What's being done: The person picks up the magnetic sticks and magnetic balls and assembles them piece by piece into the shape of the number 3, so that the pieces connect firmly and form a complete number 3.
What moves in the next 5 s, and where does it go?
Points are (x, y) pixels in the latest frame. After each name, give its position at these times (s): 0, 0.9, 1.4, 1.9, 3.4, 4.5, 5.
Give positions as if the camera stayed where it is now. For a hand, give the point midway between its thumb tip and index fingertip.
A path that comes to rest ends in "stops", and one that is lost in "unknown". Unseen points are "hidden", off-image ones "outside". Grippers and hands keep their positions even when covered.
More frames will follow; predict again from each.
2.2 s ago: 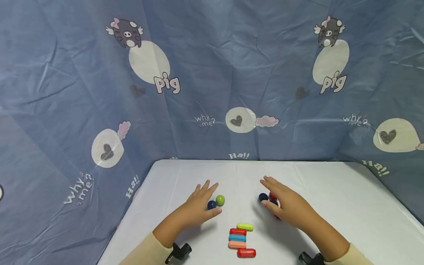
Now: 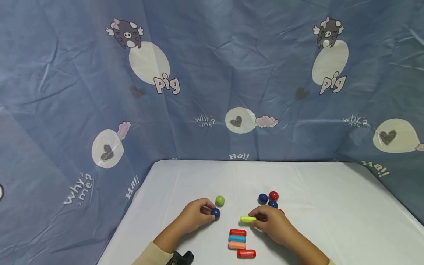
dark blue magnetic ball: (216, 213) (229, 222) (226, 221) (225, 220) (225, 220) (226, 216) (226, 215)
yellow-green magnetic stick: (248, 219) (243, 222) (238, 221) (238, 216) stops
red magnetic ball: (281, 212) (281, 212) (281, 212) hidden (264, 222) (250, 214) (251, 212)
left hand: (211, 214) (223, 223) (221, 222) (220, 220) (220, 221) (221, 216) (221, 215)
right hand: (245, 221) (242, 222) (242, 225) (256, 210) (259, 224) (245, 220) (237, 238)

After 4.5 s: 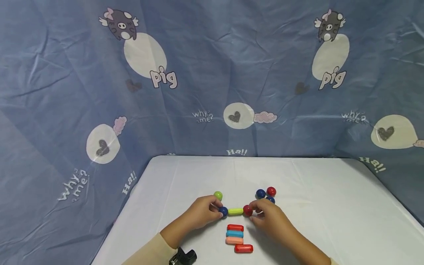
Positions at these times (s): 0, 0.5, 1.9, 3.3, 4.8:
red magnetic stick: (235, 227) (235, 228) (256, 219) (250, 220) (249, 221)
left hand: (219, 212) (219, 211) (218, 211) (219, 207) (236, 212)
right hand: (243, 216) (234, 234) (250, 221) (249, 220) (266, 200)

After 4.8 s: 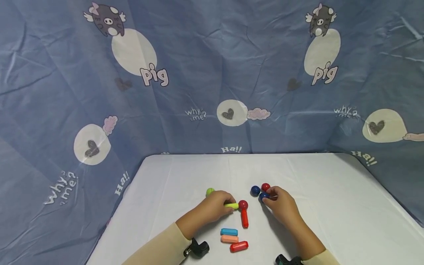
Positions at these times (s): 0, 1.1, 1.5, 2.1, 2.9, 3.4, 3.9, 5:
dark blue magnetic ball: (264, 197) (252, 228) (246, 234) stops
left hand: (230, 209) (230, 208) (230, 208) (230, 209) (240, 215) (240, 214) (240, 211) (228, 219)
right hand: (260, 197) (247, 228) (241, 235) stops

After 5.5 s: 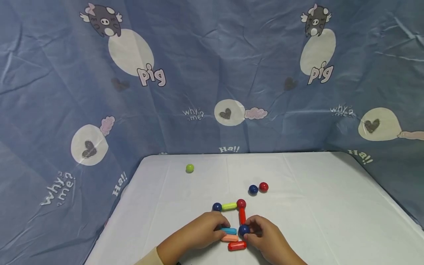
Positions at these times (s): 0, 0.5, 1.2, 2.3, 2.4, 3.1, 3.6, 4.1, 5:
green magnetic ball: (189, 169) (189, 169) (189, 169) (189, 169) (189, 169) (171, 154) (171, 156) (177, 162) (211, 207)
left hand: (224, 232) (223, 233) (225, 232) (203, 197) (192, 181) (166, 153) (166, 156) (173, 162) (209, 211)

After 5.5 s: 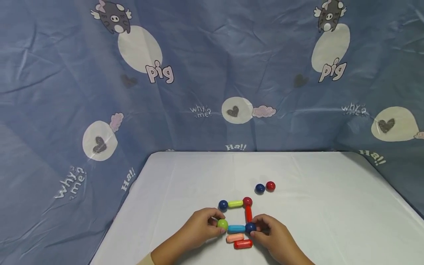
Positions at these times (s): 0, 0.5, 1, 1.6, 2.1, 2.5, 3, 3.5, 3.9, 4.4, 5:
red magnetic stick: (243, 244) (243, 244) (243, 244) (242, 245) (241, 246) (246, 244) (260, 238) (256, 238) (254, 239) (258, 238) (254, 240)
right hand: (246, 228) (245, 229) (245, 229) (237, 244) (238, 249) (243, 248) (255, 244) (252, 245) (249, 245) (252, 243) (246, 245)

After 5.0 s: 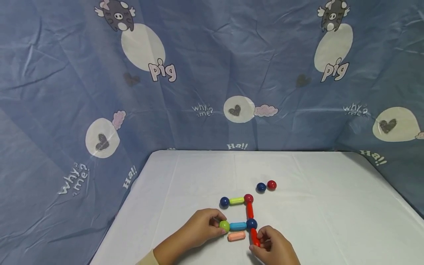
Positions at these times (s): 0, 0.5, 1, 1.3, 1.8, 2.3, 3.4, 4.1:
red magnetic ball: (272, 185) (272, 185) (272, 185) (272, 185) (272, 185) (272, 188) (272, 190) (270, 204)
right hand: (247, 243) (247, 241) (268, 213) (276, 194) (269, 187) (271, 189) (269, 190) (266, 204)

